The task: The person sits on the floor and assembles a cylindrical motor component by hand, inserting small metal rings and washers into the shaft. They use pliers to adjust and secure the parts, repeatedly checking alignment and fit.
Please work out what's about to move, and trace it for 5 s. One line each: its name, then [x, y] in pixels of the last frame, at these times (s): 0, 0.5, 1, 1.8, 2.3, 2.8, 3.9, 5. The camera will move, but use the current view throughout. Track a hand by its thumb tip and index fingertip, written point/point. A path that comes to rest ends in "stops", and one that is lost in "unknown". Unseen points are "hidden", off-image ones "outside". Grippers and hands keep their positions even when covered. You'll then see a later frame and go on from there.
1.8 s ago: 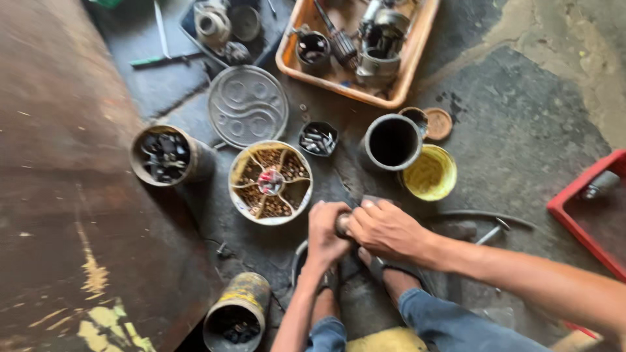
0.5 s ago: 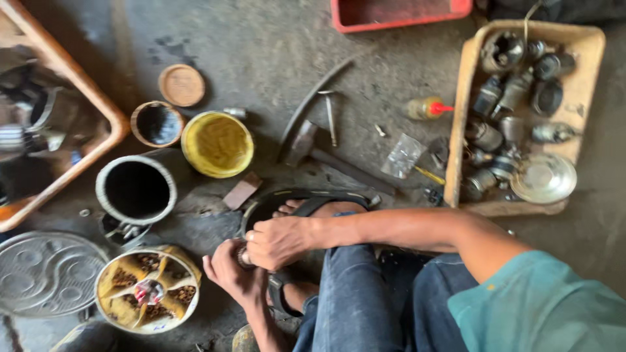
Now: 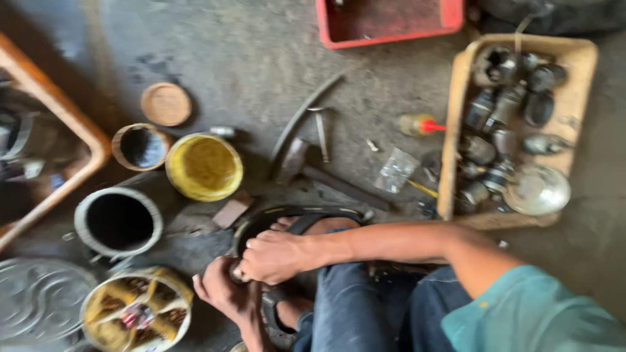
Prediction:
motor armature with copper windings: [238, 273] [218, 273] [213, 249] outside outside outside outside hidden
left hand: [250, 266]/[228, 258] [226, 263]/[204, 260] [223, 245]/[189, 248] outside outside outside outside outside
right hand: [252, 275]/[257, 268] [224, 279]/[228, 270] [225, 223]/[208, 224] outside outside outside outside outside

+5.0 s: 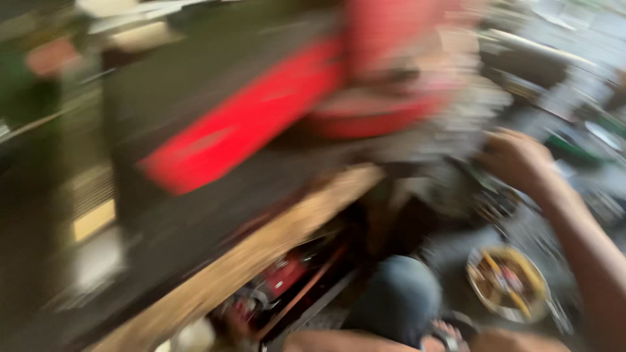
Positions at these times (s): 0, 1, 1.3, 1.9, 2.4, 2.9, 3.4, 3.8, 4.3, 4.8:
motor armature with copper windings: hidden hidden hidden outside [603, 318] [523, 341] [521, 341] [522, 344] outside outside
left hand: [432, 322]/[438, 274] [347, 248]/[342, 216] [493, 326]/[491, 288] outside [599, 342]/[624, 326] outside/[540, 340] outside/[542, 342] outside/[540, 340] outside outside
right hand: [477, 164]/[486, 162] [150, 51]/[144, 41] [90, 15]/[102, 10] outside outside outside outside outside outside outside

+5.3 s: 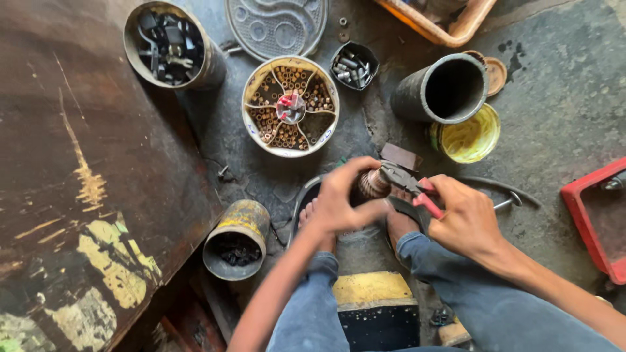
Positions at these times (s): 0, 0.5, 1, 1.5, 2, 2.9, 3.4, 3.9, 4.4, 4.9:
motor armature with copper windings: [371, 186] [375, 179] [368, 256] [360, 226] [365, 229] [367, 229] [368, 228] [378, 208] [371, 216] [375, 200]
red-handled pliers: [413, 187] [419, 182] [420, 222] [429, 184] [411, 200] [411, 202] [416, 202] [422, 193] [429, 213] [426, 200]
left hand: [387, 212]/[381, 172] [395, 207]/[385, 162] [361, 270]/[394, 257] [373, 245]/[389, 220] [373, 237]/[400, 216] [382, 246]/[400, 221] [381, 244]/[396, 221] [393, 226]/[385, 201] [388, 243]/[415, 215] [394, 216]/[377, 177]
right hand: [424, 205]/[424, 187] [438, 203]/[430, 183] [435, 227]/[421, 209] [432, 211]/[417, 185] [413, 215]/[396, 184] [425, 211]/[405, 191] [433, 209]/[416, 192] [435, 204]/[421, 193] [450, 228]/[435, 210] [449, 220]/[431, 199]

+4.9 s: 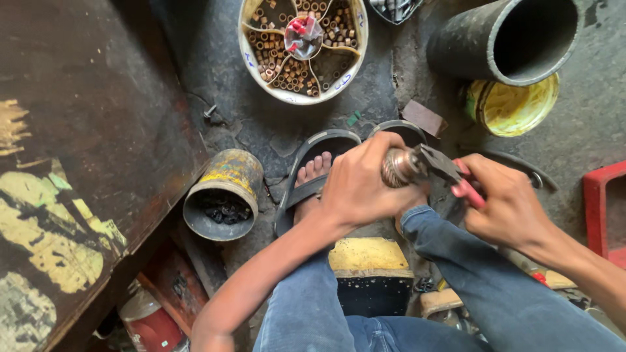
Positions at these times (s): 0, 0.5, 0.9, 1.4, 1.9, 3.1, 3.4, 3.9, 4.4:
motor armature with copper windings: [399, 168] [400, 178] [375, 148] [369, 159] [380, 193] [354, 149] [354, 150] [391, 150] [378, 123]
red-handled pliers: [453, 173] [463, 177] [445, 173] [458, 163] [429, 172] [405, 167] [443, 110] [412, 66] [412, 66]
left hand: [420, 190]/[407, 140] [405, 202]/[405, 168] [374, 145]/[370, 119] [393, 173]/[374, 141] [396, 224]/[403, 191] [354, 148]/[345, 122] [376, 159]/[356, 134] [393, 161]/[397, 128] [374, 145]/[392, 112]
right hand: [473, 198]/[458, 172] [478, 194]/[465, 175] [442, 209]/[430, 186] [450, 185]/[442, 157] [443, 187]/[430, 143] [426, 202]/[420, 177] [437, 149]/[437, 120] [417, 95]/[412, 75] unknown

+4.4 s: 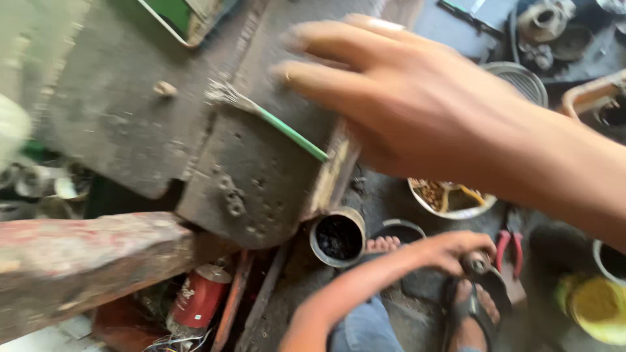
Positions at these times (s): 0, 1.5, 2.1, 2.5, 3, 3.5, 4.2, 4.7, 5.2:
motor armature with copper windings: [475, 263] [492, 261] [486, 266] stops
small copper bushing: hidden [479, 271] [471, 283] stops
left hand: [463, 279]/[493, 260] [496, 278]/[508, 251] [487, 283]/[503, 255] stops
right hand: [361, 115]/[311, 75] [511, 270]/[517, 256] [497, 276]/[503, 260] [496, 275]/[504, 258] [496, 273]/[506, 262] stops

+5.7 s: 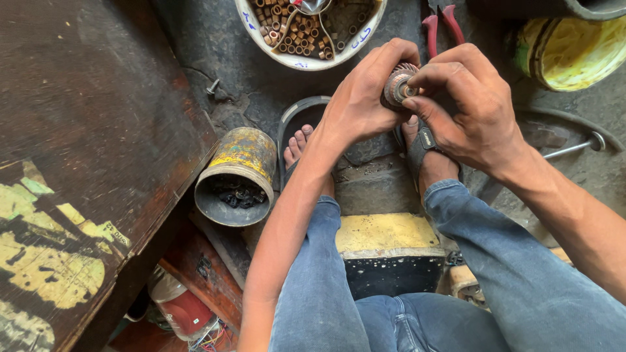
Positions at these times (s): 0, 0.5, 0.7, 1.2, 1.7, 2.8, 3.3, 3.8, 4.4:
motor armature with copper windings: [399, 87] [398, 88] [397, 85] [397, 86] [400, 87] [393, 88] [383, 81] [381, 81] [402, 94]
left hand: [413, 108]/[413, 62] [411, 110]/[411, 62] [413, 107]/[410, 59] [414, 107]/[411, 59] [414, 109]/[412, 63] [402, 107]/[406, 64] [399, 101]/[405, 49] [403, 103]/[413, 46] [402, 110]/[417, 70]
right hand: [411, 101]/[422, 84] [411, 101]/[420, 82] [409, 97]/[415, 78] [407, 98]/[415, 80] [408, 99]/[418, 82] [400, 113]/[401, 90] [412, 97]/[396, 86] [399, 95]/[382, 73] outside

